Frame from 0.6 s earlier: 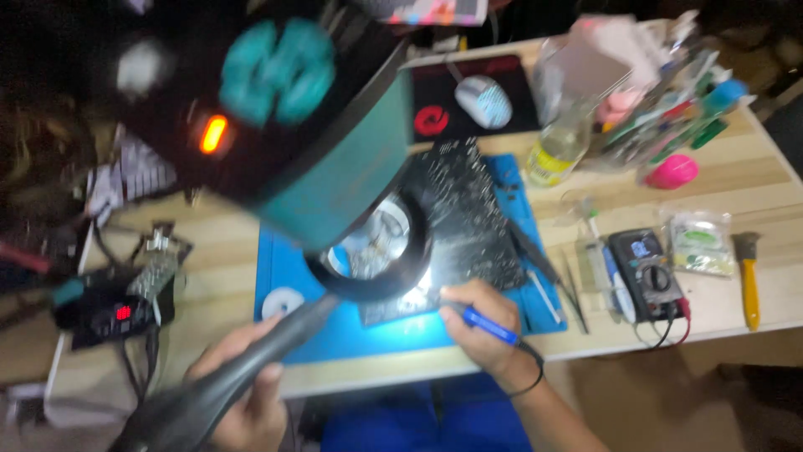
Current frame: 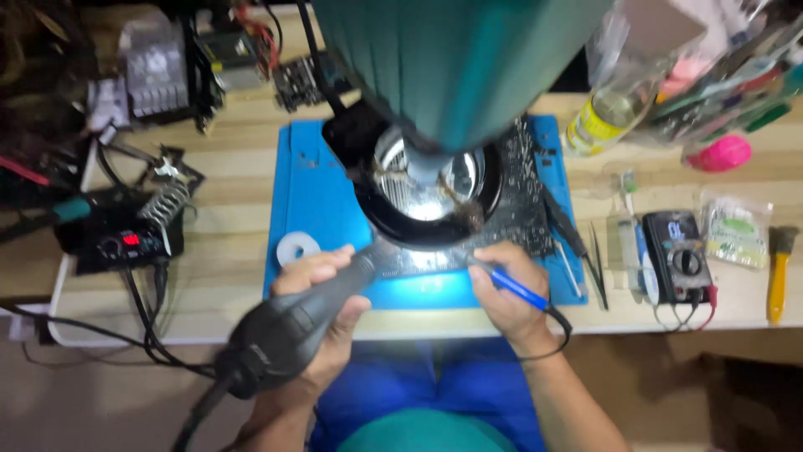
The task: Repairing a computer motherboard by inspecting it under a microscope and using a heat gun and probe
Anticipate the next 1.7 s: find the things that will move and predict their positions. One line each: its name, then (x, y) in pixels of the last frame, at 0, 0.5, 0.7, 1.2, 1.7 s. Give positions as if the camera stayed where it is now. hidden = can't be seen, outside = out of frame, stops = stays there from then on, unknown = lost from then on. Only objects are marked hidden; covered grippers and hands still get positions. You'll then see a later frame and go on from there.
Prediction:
black hot air gun: (291, 329) (301, 317) (308, 314) (304, 311) (298, 306)

